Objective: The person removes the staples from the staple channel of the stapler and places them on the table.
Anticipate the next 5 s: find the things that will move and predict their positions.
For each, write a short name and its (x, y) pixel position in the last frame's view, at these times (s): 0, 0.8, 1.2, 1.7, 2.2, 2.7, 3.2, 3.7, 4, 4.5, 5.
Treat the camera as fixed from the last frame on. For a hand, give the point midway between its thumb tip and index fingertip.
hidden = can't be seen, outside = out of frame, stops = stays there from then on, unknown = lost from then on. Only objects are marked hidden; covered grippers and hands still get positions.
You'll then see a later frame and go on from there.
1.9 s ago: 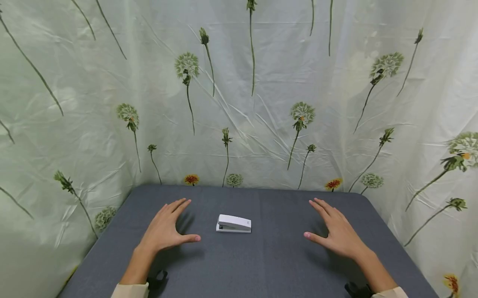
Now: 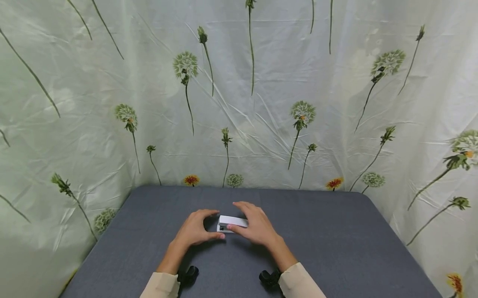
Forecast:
white stapler: (234, 223) (231, 224) (231, 224) (231, 223) (231, 223) (232, 222) (235, 226) (238, 227) (240, 227) (242, 226) (244, 226)
right hand: (228, 216) (221, 224) (221, 224) (221, 223) (222, 222) (224, 218) (232, 213) (243, 210) (248, 211) (256, 213) (265, 216)

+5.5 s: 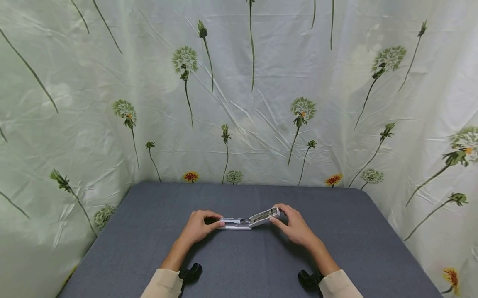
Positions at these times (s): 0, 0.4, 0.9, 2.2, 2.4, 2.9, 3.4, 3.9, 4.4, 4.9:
right hand: (269, 216) (271, 219) (273, 222) (250, 214) (244, 217) (238, 224) (238, 225) (237, 224) (235, 223) (233, 221)

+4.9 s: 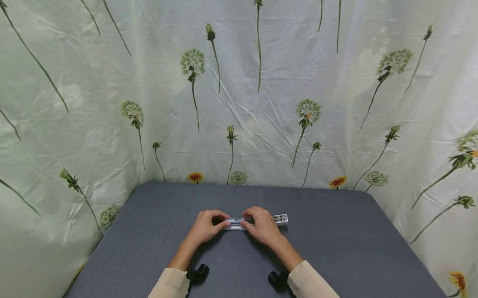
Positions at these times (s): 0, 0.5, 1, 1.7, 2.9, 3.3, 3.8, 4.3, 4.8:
white stapler: (242, 227) (242, 227) (245, 226) (249, 225) stops
silver strip of staples: hidden (240, 220) (242, 219) (252, 216) (285, 210) (295, 212) (300, 218) (301, 221) (301, 224)
right hand: (239, 221) (238, 223) (241, 221) (251, 219) (285, 213) (295, 215) (301, 220) (301, 223) (302, 226)

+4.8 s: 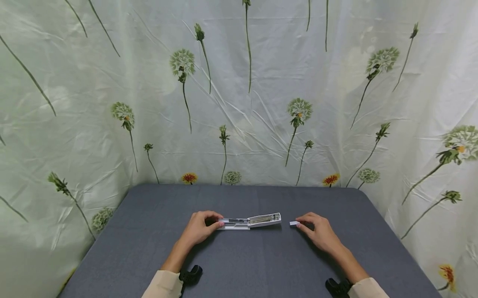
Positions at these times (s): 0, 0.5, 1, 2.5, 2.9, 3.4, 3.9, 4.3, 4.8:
right hand: (295, 225) (295, 227) (295, 229) (293, 219) (283, 213) (267, 209) (251, 207) (238, 210) (227, 216)

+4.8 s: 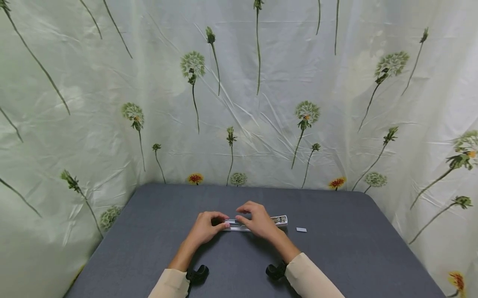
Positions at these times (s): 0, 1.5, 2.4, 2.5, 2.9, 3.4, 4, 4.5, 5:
white stapler: (245, 228) (265, 222) (269, 222) (269, 221) (269, 222) (248, 227) stops
silver strip of staples: hidden (230, 221) (229, 221) (229, 220) (232, 218) (240, 215) (249, 211) (259, 209) (270, 208)
right hand: (234, 216) (230, 225) (227, 222) (228, 222) (231, 220) (239, 217) (249, 213) (260, 211) (271, 211)

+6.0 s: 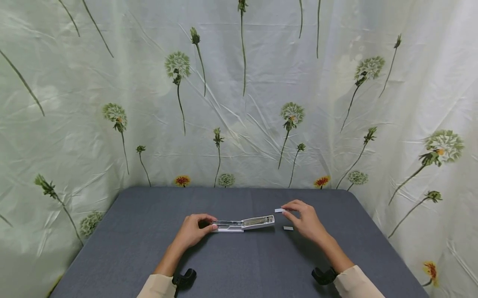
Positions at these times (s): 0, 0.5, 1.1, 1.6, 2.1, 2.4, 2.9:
silver strip of staples: (279, 210) (289, 211) (294, 216) (299, 222) (300, 226) stops
right hand: (280, 212) (290, 214) (295, 219) (300, 224) (301, 227) stops

